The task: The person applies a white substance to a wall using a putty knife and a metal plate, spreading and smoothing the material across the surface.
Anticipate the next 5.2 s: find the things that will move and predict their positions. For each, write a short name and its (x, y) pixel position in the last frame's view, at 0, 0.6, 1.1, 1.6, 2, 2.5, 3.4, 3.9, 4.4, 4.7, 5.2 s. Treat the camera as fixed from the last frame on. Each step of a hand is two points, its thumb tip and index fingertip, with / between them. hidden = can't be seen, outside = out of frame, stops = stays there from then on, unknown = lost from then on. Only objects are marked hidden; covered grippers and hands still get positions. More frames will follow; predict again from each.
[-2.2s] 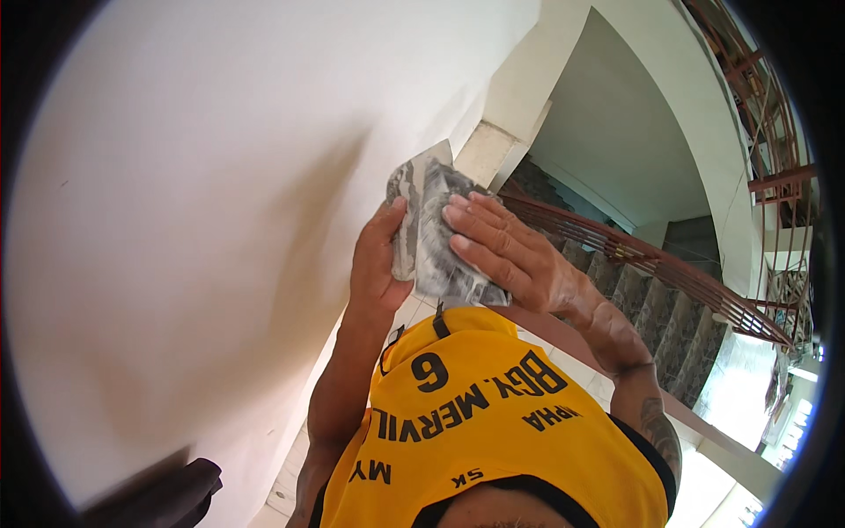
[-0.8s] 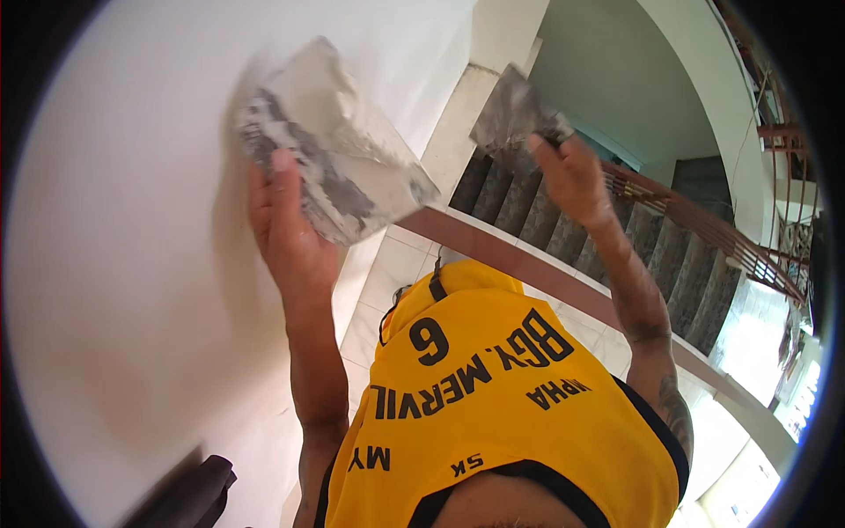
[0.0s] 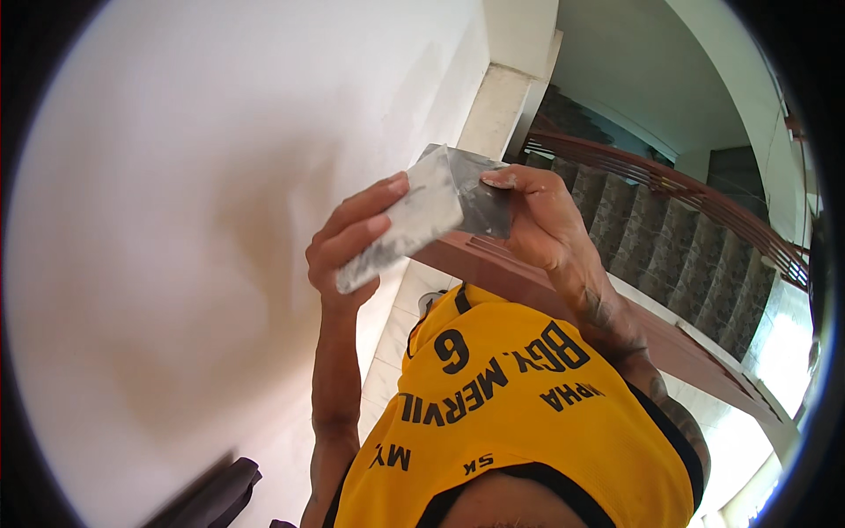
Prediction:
large putty-covered metal plate: (407, 219) (380, 241) (345, 287) (338, 304) (335, 316) (335, 321) (331, 307) (327, 299) (373, 261) (378, 267) (359, 310)
dark steel putty knife: (475, 191) (444, 224) (439, 200) (403, 217) (395, 221) (394, 217) (414, 141) (453, 98) (472, 109) (466, 151) (406, 208)
left hand: (397, 246)/(384, 214) (389, 274)/(362, 255) (343, 308)/(335, 303) (334, 330)/(321, 324) (336, 333)/(321, 330) (338, 336)/(323, 334) (336, 322)/(314, 312) (334, 313)/(308, 302) (351, 270)/(339, 250) (352, 269)/(351, 253) (334, 312)/(327, 297)
right hand: (493, 173)/(475, 171) (470, 198)/(445, 195) (459, 187)/(451, 186) (423, 206)/(414, 207) (414, 212)/(403, 213) (406, 203)/(393, 209) (428, 125)/(412, 130) (468, 86)/(454, 89) (489, 115)/(484, 115) (485, 144)/(475, 141) (427, 193)/(410, 194)

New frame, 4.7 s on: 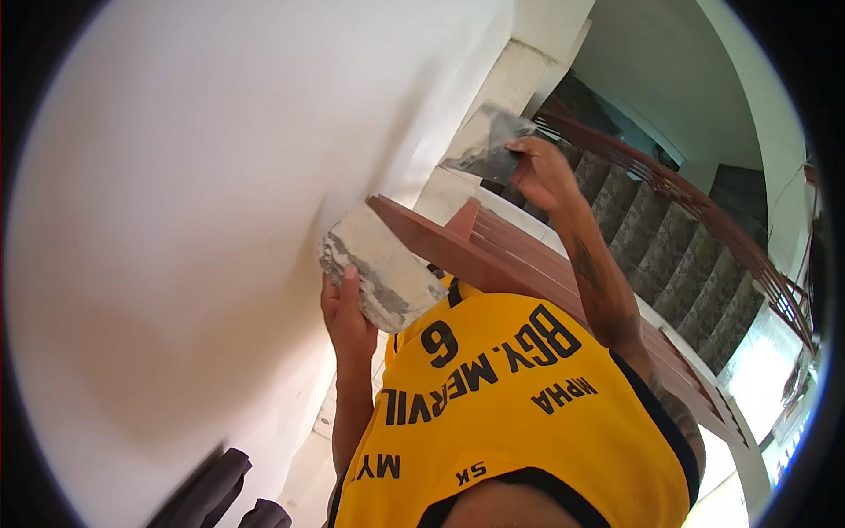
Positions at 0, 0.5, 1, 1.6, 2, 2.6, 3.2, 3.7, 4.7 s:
large putty-covered metal plate: (378, 268) (354, 310) (357, 314) (351, 322) (351, 322) (348, 313) (354, 308) (370, 296) (371, 291)
dark steel putty knife: (488, 144) (410, 191) (401, 186) (425, 134) (452, 83) (504, 84) (468, 67) (442, 116) (467, 105)
left hand: (349, 271)/(348, 248) (328, 313)/(319, 292) (333, 317)/(322, 296) (327, 328)/(317, 308) (327, 328)/(317, 307) (324, 318)/(313, 294) (328, 313)/(316, 288) (342, 302)/(331, 273) (347, 298)/(339, 267)
right hand: (511, 140)/(500, 134) (435, 179)/(416, 176) (421, 171)/(400, 176) (445, 116)/(425, 122) (467, 64)/(449, 73) (513, 85)/(513, 92) (472, 85)/(473, 79) (446, 131)/(446, 127) (480, 98)/(469, 94)

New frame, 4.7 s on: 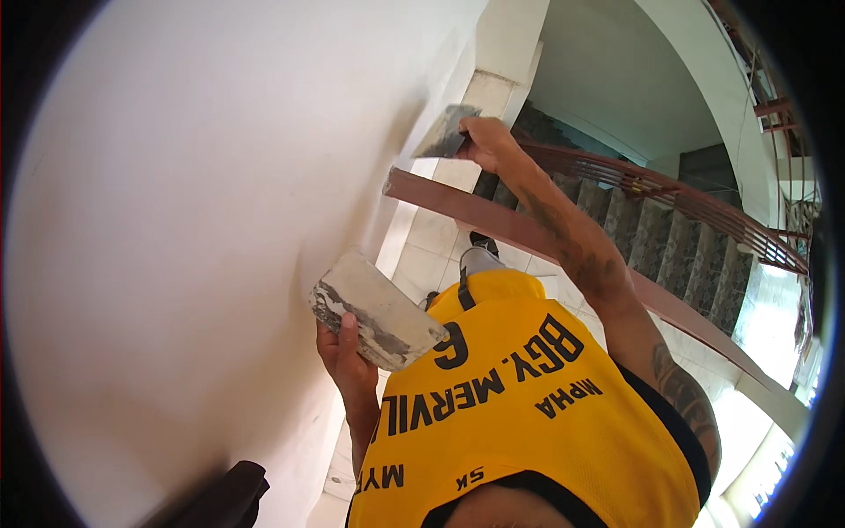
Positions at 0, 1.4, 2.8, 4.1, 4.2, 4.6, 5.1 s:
large putty-covered metal plate: (374, 310) (373, 340) (371, 327) (406, 221) (410, 227) (370, 284) (379, 339)
dark steel putty knife: (446, 133) (394, 205) (423, 96) (473, 210) (481, 197) (487, 85) (464, 82)
left hand: (349, 317)/(338, 289) (344, 348)/(329, 329) (343, 329)/(329, 306) (386, 207)/(399, 187) (376, 213)/(389, 193) (336, 272)/(340, 244) (347, 330)/(340, 300)
right hand: (457, 124)/(447, 123) (411, 192)/(397, 199) (443, 88)/(423, 94) (504, 244)/(469, 216) (507, 223)/(476, 199) (493, 96)/(496, 98) (468, 96)/(466, 91)

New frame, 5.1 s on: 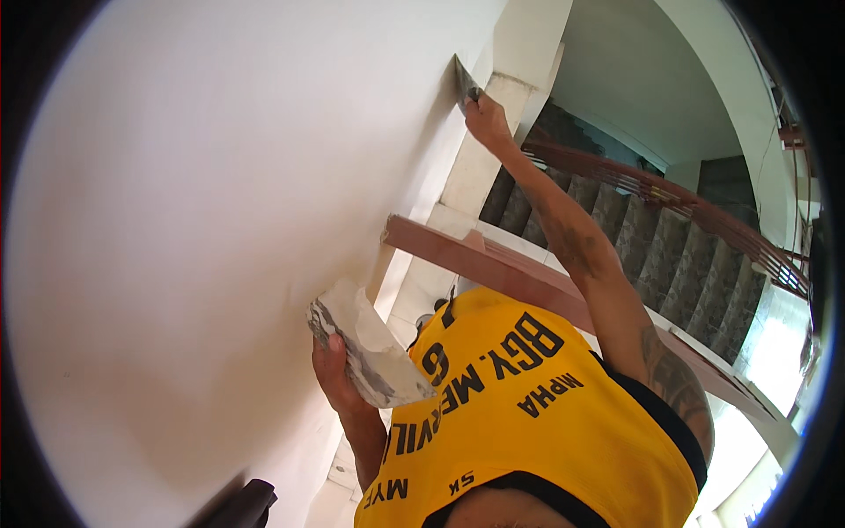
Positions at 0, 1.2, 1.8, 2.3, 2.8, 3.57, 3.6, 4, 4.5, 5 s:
dark steel putty knife: (466, 84) (438, 205) (408, 196) (426, 114) (459, 135) (469, 96) (467, 94) (432, 144) (449, 154) (456, 138)
left hand: (336, 336)/(333, 306) (323, 339)/(326, 312) (329, 353)/(328, 323) (327, 350)/(327, 321) (323, 348)/(325, 321) (329, 341)/(328, 313) (330, 341)/(329, 312) (326, 341)/(327, 313) (316, 337)/(322, 309) (315, 336)/(320, 308)
right hand: (470, 100)/(470, 93) (444, 194)/(430, 194) (423, 180)/(407, 188) (447, 101)/(428, 106) (465, 135)/(471, 133) (475, 112)/(476, 106) (474, 112)/(473, 101) (442, 167)/(435, 147) (458, 151)/(452, 149) (469, 140)/(460, 140)

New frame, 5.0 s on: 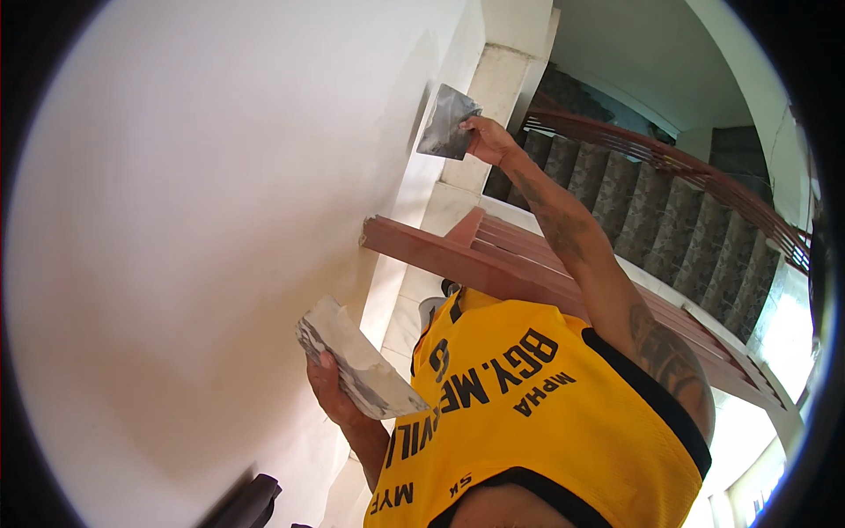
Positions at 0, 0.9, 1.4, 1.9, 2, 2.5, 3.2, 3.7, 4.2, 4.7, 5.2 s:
large putty-covered metal plate: (357, 360) (355, 362) (353, 364) (353, 360) (353, 359) (355, 363) (349, 356) (348, 351) (354, 347) (349, 337) (398, 305)
dark steel putty knife: (449, 123) (450, 91) (444, 81) (432, 158) (442, 145) (423, 120) (406, 126) (443, 69) (393, 154) (394, 133) (464, 189)
left hand: (317, 355)/(321, 324) (317, 359)/(321, 328) (314, 362)/(319, 330) (314, 357)/(319, 325) (315, 357)/(320, 325) (316, 361)/(321, 330) (318, 350)/(317, 320) (317, 347)/(320, 316) (316, 341)/(320, 312) (316, 332)/(318, 304) (368, 297)/(380, 276)
right hand: (463, 123)/(454, 124) (459, 82)/(457, 90) (451, 102)/(447, 84) (441, 165)/(437, 162) (448, 146)/(447, 151) (415, 111)/(413, 118) (407, 109)/(408, 119) (443, 79)/(450, 81) (394, 172)/(397, 160) (399, 134)/(419, 154) (472, 237)/(477, 217)

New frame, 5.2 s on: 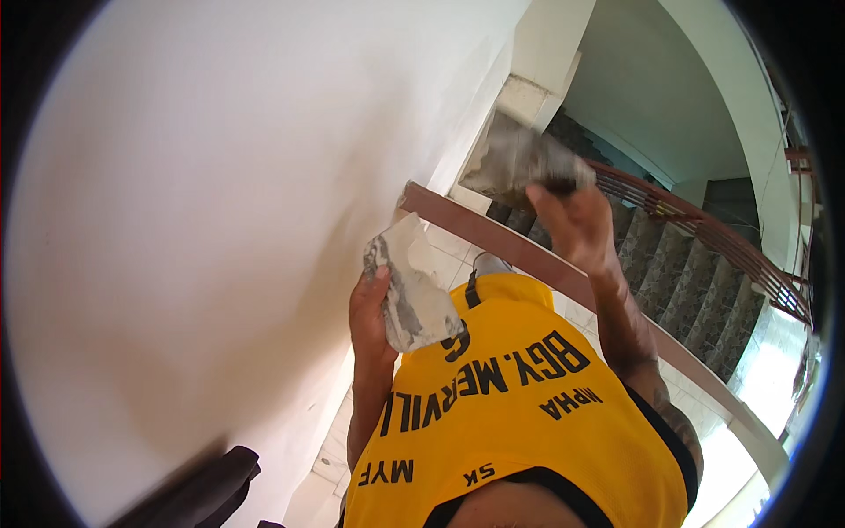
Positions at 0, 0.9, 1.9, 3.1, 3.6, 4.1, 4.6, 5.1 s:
large putty-covered metal plate: (412, 286) (423, 209) (439, 245) (425, 263) (411, 268) (407, 280) (412, 271) (403, 282)
dark steel putty knife: (515, 161) (561, 210) (498, 220) (458, 105) (482, 129) (471, 109) (512, 98) (463, 87)
left hand: (381, 271)/(394, 253) (389, 207)/(401, 188) (428, 271)/(427, 243) (401, 273)/(402, 272) (386, 279)/(389, 271) (381, 290)/(384, 277) (382, 278)/(386, 264) (372, 288)/(376, 271)
right hand: (517, 211)/(523, 192) (564, 233)/(561, 223) (525, 211)/(502, 203) (462, 108)/(470, 121) (493, 117)/(489, 116) (473, 105)/(473, 117) (517, 94)/(518, 105) (466, 82)/(469, 91)

